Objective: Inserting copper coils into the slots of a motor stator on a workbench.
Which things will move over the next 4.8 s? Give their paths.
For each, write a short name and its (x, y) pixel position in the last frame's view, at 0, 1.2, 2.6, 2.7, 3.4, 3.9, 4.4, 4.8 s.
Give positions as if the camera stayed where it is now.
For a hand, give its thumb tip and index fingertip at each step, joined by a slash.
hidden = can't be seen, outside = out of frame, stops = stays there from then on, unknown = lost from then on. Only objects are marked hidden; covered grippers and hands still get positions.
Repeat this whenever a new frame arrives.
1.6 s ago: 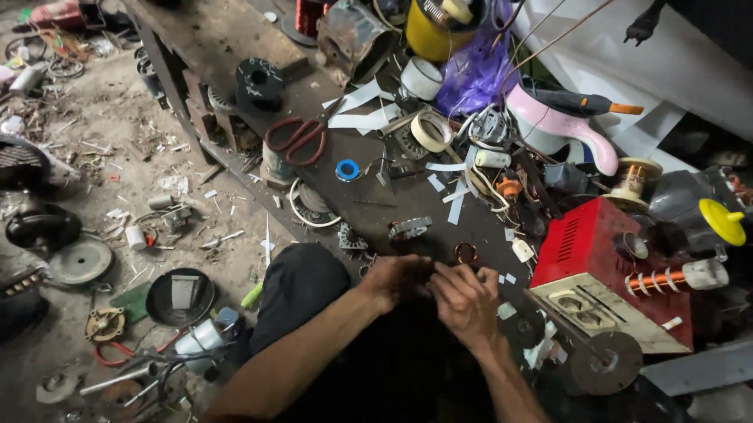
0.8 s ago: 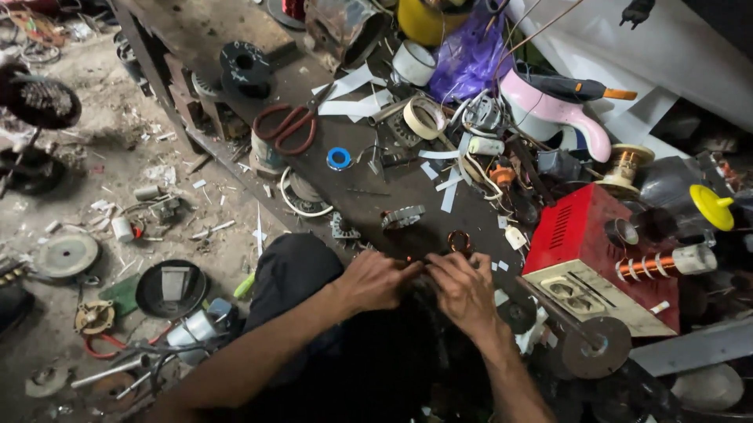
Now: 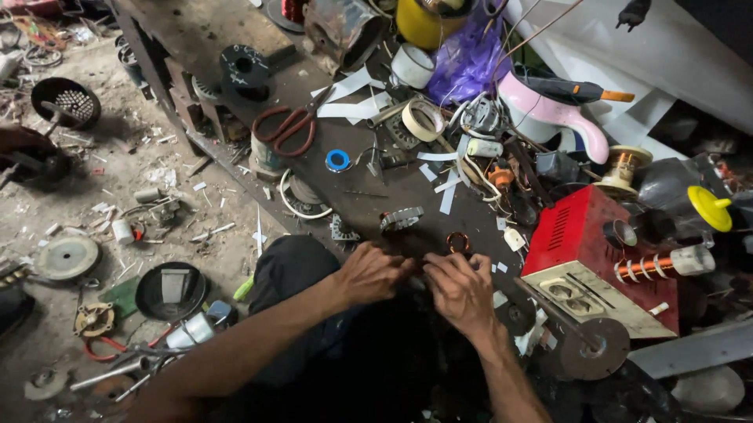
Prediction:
copper wire coil: hidden hidden (439, 270) (436, 270) (429, 278) (418, 279) (397, 266) (401, 263)
left hand: (397, 290)/(400, 273) (415, 266)/(404, 271) (434, 286)/(436, 281) (433, 284)/(436, 278) (425, 274)/(416, 282) (406, 269)/(422, 278) (391, 257)/(399, 273) (390, 251)/(395, 270)
right hand: (425, 272)/(425, 271) (427, 281)/(431, 278) (436, 280)/(445, 279) (440, 283)/(444, 282) (436, 286)/(441, 293) (427, 287)/(434, 288) (409, 272)/(417, 274) (405, 266)/(408, 271)

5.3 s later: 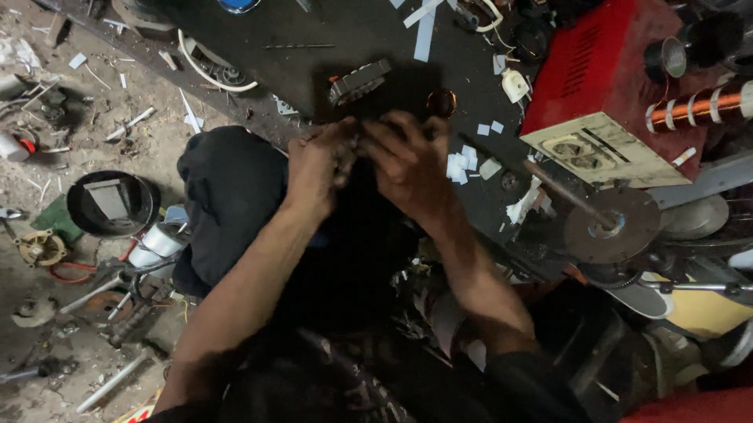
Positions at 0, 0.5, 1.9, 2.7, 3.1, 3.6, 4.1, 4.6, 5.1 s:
copper wire coil: (363, 129) (368, 123) (380, 113) (377, 120) (376, 123) (383, 121) (388, 115) (387, 114) hidden
gray metal motor stator: (359, 82) (359, 82) (383, 92) (382, 100) (380, 105) (388, 104) (386, 104) (384, 105) (377, 108)
left hand: (346, 118)/(352, 143) (347, 62)/(355, 46) (334, 88)/(340, 87) (324, 93)/(330, 95) (329, 90)/(356, 102) (348, 127)/(374, 105) (353, 94)/(375, 93) (341, 113)/(374, 98) (346, 119)/(355, 111)
right hand: (384, 155)/(363, 147) (375, 136)/(374, 126) (386, 133)/(383, 125) (379, 137)/(388, 120) (378, 132)/(384, 130) (379, 133)/(385, 120) (382, 136)/(386, 129) (377, 129)/(383, 120) (365, 130)/(380, 138)

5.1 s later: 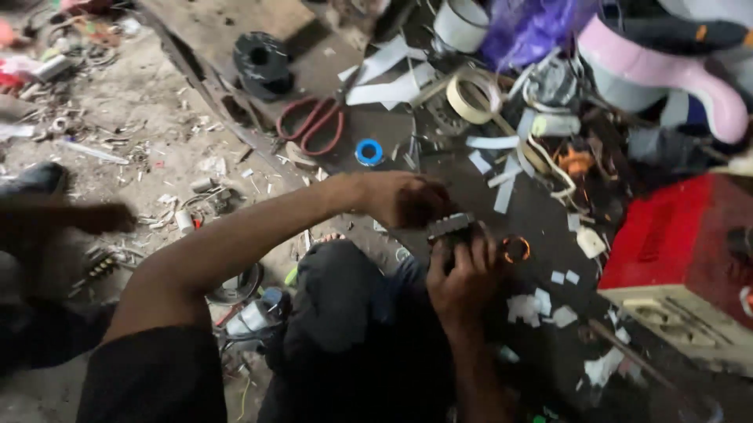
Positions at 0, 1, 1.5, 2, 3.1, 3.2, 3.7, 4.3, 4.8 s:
gray metal motor stator: (451, 227) hidden hidden (446, 213) (440, 207) (440, 207) (441, 207) (441, 203) (448, 206)
right hand: (438, 242)/(449, 251) (431, 342)/(431, 340) (380, 394)/(389, 381) (418, 388)/(416, 386) (456, 235)/(459, 222) stops

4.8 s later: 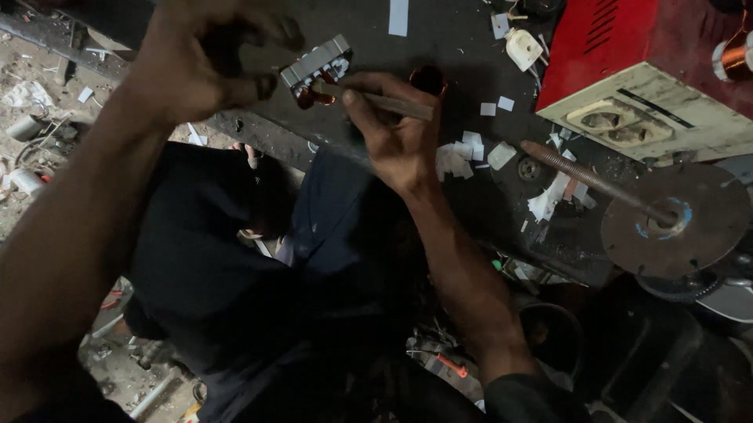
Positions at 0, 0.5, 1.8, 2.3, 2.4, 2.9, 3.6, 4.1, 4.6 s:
copper wire coil: (325, 92) (325, 92) (316, 92) (314, 104) (314, 105) (311, 100) (330, 93) stops
gray metal motor stator: (315, 66) (311, 65) (311, 70) (309, 72) (310, 73) (306, 77) (306, 78) (329, 62) (329, 62)
flat wooden stick: (388, 103) (394, 106) (314, 136) (312, 136) (313, 138) (304, 157) (295, 153) hidden hidden
left hand: (271, 90)/(277, 43) (283, 111)/(281, 12) (287, 114)/(288, 32) (279, 107)/(282, 36) (279, 105)/(281, 35) (279, 117)/(277, 34) (278, 124)/(289, 50) (260, 69)/(261, 57) (213, 21)/(193, 24)
right hand: (346, 100)/(343, 86) (352, 99)/(351, 89) (331, 132)/(323, 101) (329, 147)/(333, 104) (331, 150)/(329, 109) (330, 154)/(321, 112) (334, 137)/(318, 119) (350, 329)/(345, 306) (437, 175)/(461, 140)

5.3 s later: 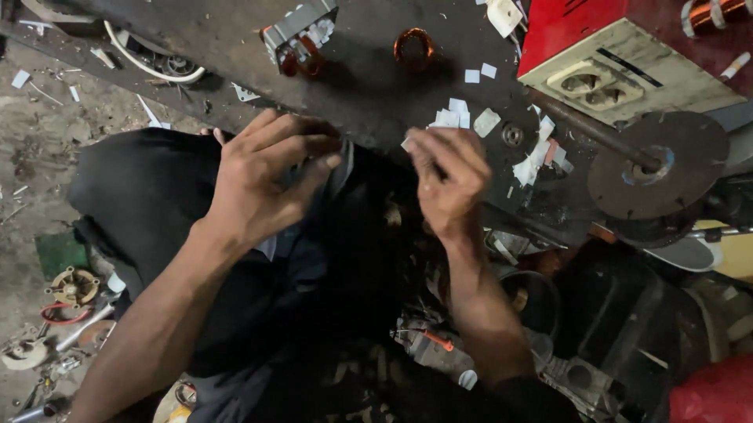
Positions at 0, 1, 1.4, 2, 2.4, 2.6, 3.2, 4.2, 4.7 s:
gray metal motor stator: (300, 27) (300, 27) (300, 27) (300, 27) (300, 27) (300, 27) (300, 27) (285, 39) (281, 36)
small white insulation paper piece: (408, 145) (353, 152) (353, 153) (344, 153) (346, 155) (345, 158) hidden (283, 88) (277, 83)
left hand: (333, 162)/(335, 147) (353, 157)/(343, 163) (353, 159)/(347, 164) (355, 164)/(342, 142) (353, 167)/(348, 144) (349, 170)/(347, 145) (343, 160)/(337, 149) (239, 78)/(268, 60) (240, 78)/(259, 65)
right hand: (410, 145)/(409, 132) (354, 157)/(353, 144) (358, 161)/(353, 151) (346, 160)/(346, 155) (343, 166)/(348, 150) (344, 170)/(351, 156) (344, 173)/(338, 151) (295, 103)/(290, 96) (289, 100)/(290, 91)

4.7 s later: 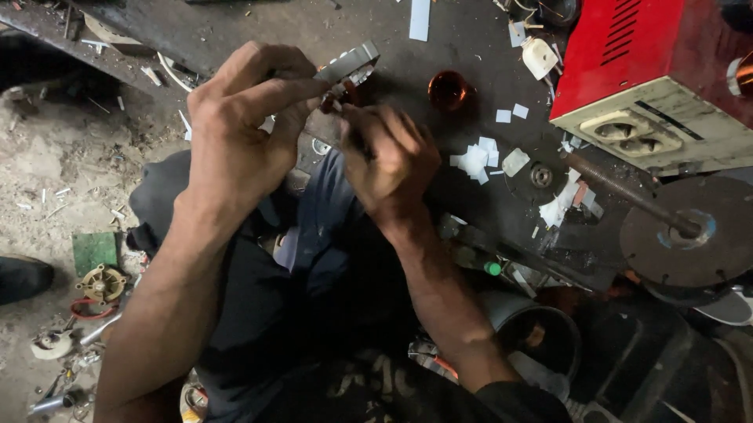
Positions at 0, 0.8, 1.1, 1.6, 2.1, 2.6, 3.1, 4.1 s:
gray metal motor stator: (348, 66) (341, 61) (338, 59) (342, 58) (343, 59) (336, 60) (321, 69) (355, 60)
small white insulation paper piece: (337, 106) (333, 99) (331, 95) (333, 97) (334, 98) hidden hidden (333, 82)
left hand: (309, 99)/(328, 90) (300, 102)/(320, 88) (302, 99)/(319, 85) (301, 95)/(320, 84) (300, 94)/(319, 84) (308, 87)/(312, 89) (306, 102)/(300, 97) (301, 98)/(317, 86)
right hand: (345, 121)/(346, 113) (344, 118)/(343, 104) (347, 117)/(334, 99) (341, 109)/(341, 100) (344, 117)/(339, 103) (335, 113)/(341, 108) (331, 115)/(348, 103) (356, 121)/(334, 87)

